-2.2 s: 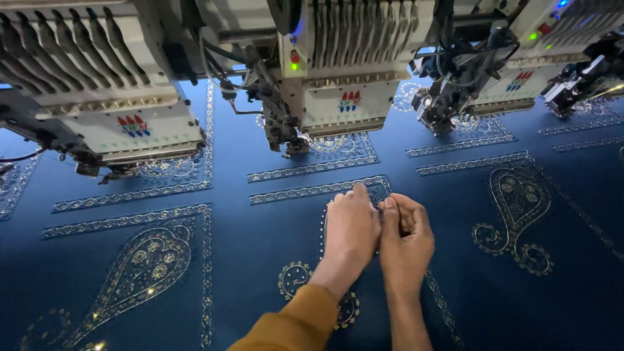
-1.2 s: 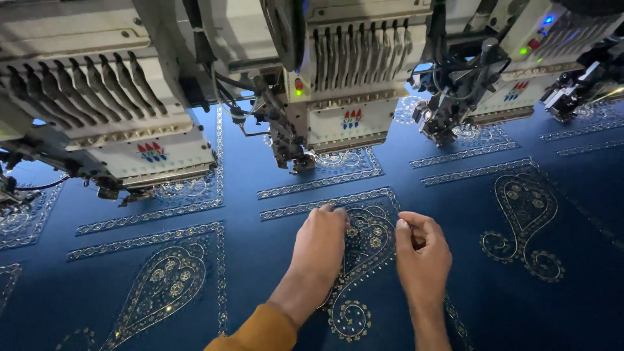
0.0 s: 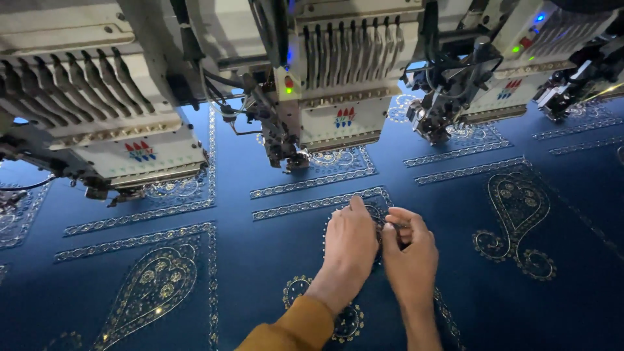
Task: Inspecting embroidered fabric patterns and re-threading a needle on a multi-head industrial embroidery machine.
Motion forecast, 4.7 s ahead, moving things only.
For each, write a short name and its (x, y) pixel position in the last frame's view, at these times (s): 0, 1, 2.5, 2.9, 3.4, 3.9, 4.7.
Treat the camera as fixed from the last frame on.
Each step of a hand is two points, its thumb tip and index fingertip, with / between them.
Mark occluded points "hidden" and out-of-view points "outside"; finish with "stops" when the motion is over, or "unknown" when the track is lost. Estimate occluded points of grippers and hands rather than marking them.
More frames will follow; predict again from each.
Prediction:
thin white thread: hidden hidden (238, 176) (226, 176) (230, 191) (247, 208) (236, 212)
left hand: (360, 228)/(362, 215) (211, 254)/(216, 260) (182, 221)/(203, 223) (180, 220)/(200, 222) (189, 213)/(206, 216) (243, 219)/(251, 229) (211, 217)/(221, 217)
right hand: (391, 227)/(389, 212) (336, 247)/(356, 205) (240, 186)/(248, 194) (229, 194)/(229, 190) (236, 221)/(237, 228) (249, 198)/(251, 193) (256, 200)/(254, 206)

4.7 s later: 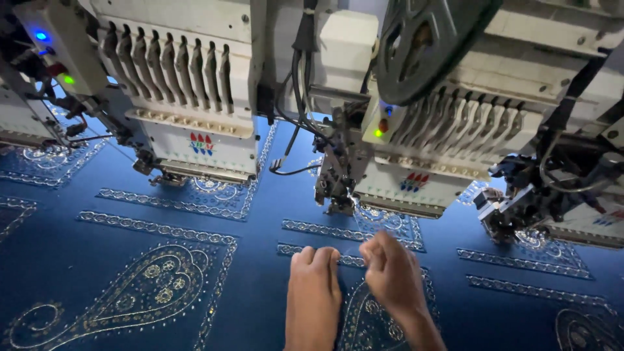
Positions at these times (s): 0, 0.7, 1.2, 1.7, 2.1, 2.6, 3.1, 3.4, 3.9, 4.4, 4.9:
thin white thread: (353, 255) (353, 230) (363, 262) (355, 254) (351, 256) hidden hidden hidden (369, 258) hidden hidden
left hand: (334, 253)/(338, 255) (354, 257)/(367, 253) (351, 255)/(360, 260) (349, 254)/(349, 254) (341, 250)/(348, 251) (336, 247)/(347, 253) (335, 250)/(345, 252) (335, 249)/(345, 254) (359, 252)/(368, 262) (348, 252)/(356, 253) (349, 252)/(352, 249)
right hand: (373, 248)/(370, 255) (367, 255)/(361, 248) (399, 245)/(391, 240) (404, 229)/(410, 219) (396, 229)/(388, 224) (393, 233)/(400, 218) (381, 235)/(379, 231) (394, 236)/(391, 230) (376, 271)/(372, 263) (394, 234)/(397, 226) (402, 234)/(387, 219)

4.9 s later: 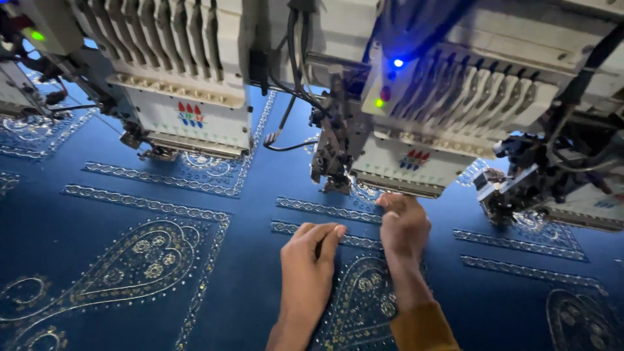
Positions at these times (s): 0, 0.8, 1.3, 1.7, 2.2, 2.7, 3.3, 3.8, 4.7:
thin white thread: hidden hidden hidden hidden (355, 235) (353, 241) (365, 242) (370, 228) (377, 208)
left hand: (342, 229)/(345, 226) (341, 229)/(342, 225) (339, 228)/(341, 226) (339, 228)/(341, 227) (340, 229)/(344, 232) (340, 229)/(343, 228) (361, 243)/(367, 237) (348, 231)/(350, 229) (348, 228)/(352, 229)
right hand: (397, 213)/(383, 198) (385, 204)/(384, 203) (379, 207)/(378, 203) (402, 204)/(388, 200) (374, 236)/(369, 258) (372, 252)/(373, 262) (366, 255)/(364, 256) (382, 205)/(383, 200) (390, 222)/(389, 219)

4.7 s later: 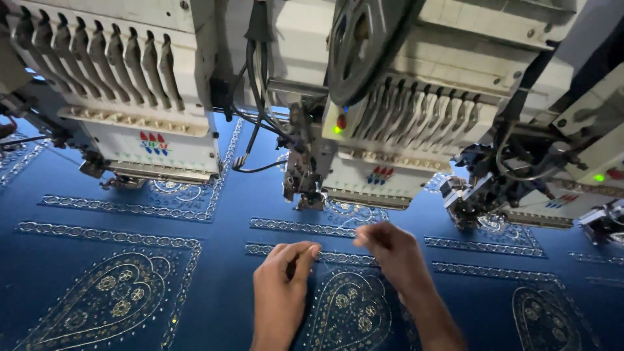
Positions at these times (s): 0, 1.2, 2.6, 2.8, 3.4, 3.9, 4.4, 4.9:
left hand: (315, 248)/(320, 248) (354, 322)/(303, 264) outside/(228, 309) (319, 342)/(256, 279) outside (170, 334)/(185, 320) (229, 304)/(228, 321) (243, 320)/(218, 330)
right hand: (358, 238)/(358, 234) (411, 283)/(393, 271) (416, 281)/(393, 271) (408, 283)/(388, 272) (361, 272)/(341, 286) (308, 346)/(323, 322) (269, 313)/(271, 289) (271, 312)/(273, 294)

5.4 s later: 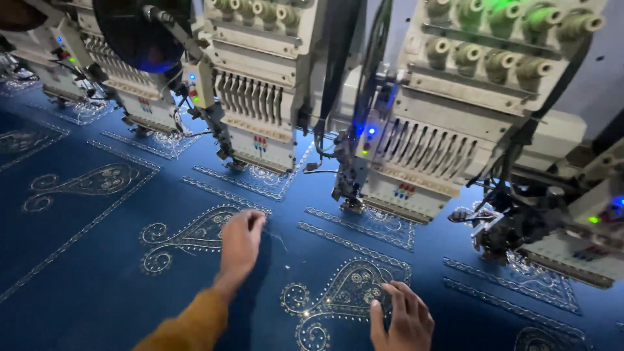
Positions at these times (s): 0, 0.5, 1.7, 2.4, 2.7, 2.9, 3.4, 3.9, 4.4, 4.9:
loose pale thread strand: hidden hidden (297, 207) hidden hidden hidden hidden (311, 222) (280, 239) (280, 237)
left hand: (263, 218)/(265, 218) (291, 213)/(289, 220) (280, 207)/(278, 219) (278, 218)/(279, 216) (281, 208)/(276, 226) (288, 204)/(294, 211) (298, 230)/(306, 202) (297, 219)/(307, 222) (282, 249)/(292, 264) (260, 255)/(276, 270)
right hand: (374, 301)/(383, 286) (398, 302)/(411, 297) (315, 205)/(309, 209) (312, 229)/(310, 230) (310, 229)/(309, 228) (312, 226)/(312, 225) (315, 227)/(311, 230) (325, 220)/(322, 220) (299, 249)/(292, 248) (313, 228)/(310, 227)

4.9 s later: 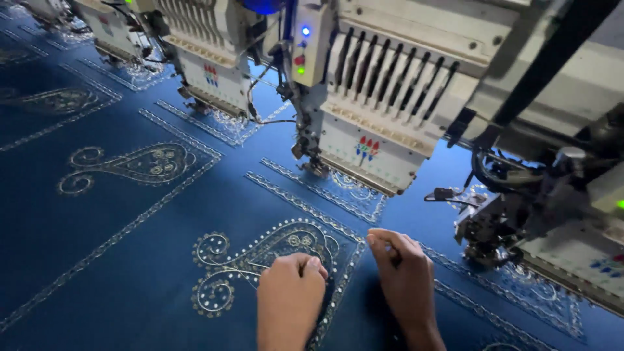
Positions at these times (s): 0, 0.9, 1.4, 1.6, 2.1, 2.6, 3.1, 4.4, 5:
left hand: (311, 263)/(327, 281) (322, 238)/(320, 265) (379, 259)/(400, 238) (394, 294)/(385, 257) (379, 307)/(338, 263) (354, 350)/(327, 290) (303, 264)/(273, 228) (252, 253)/(254, 256) (244, 241)/(245, 237)
right hand: (372, 239)/(367, 236) (388, 293)/(382, 280) (391, 278)/(388, 266) (407, 293)/(413, 261) (381, 325)/(392, 302) (391, 324)/(396, 304) (356, 317)/(370, 297) (292, 293)/(304, 271) (285, 302)/(290, 274)

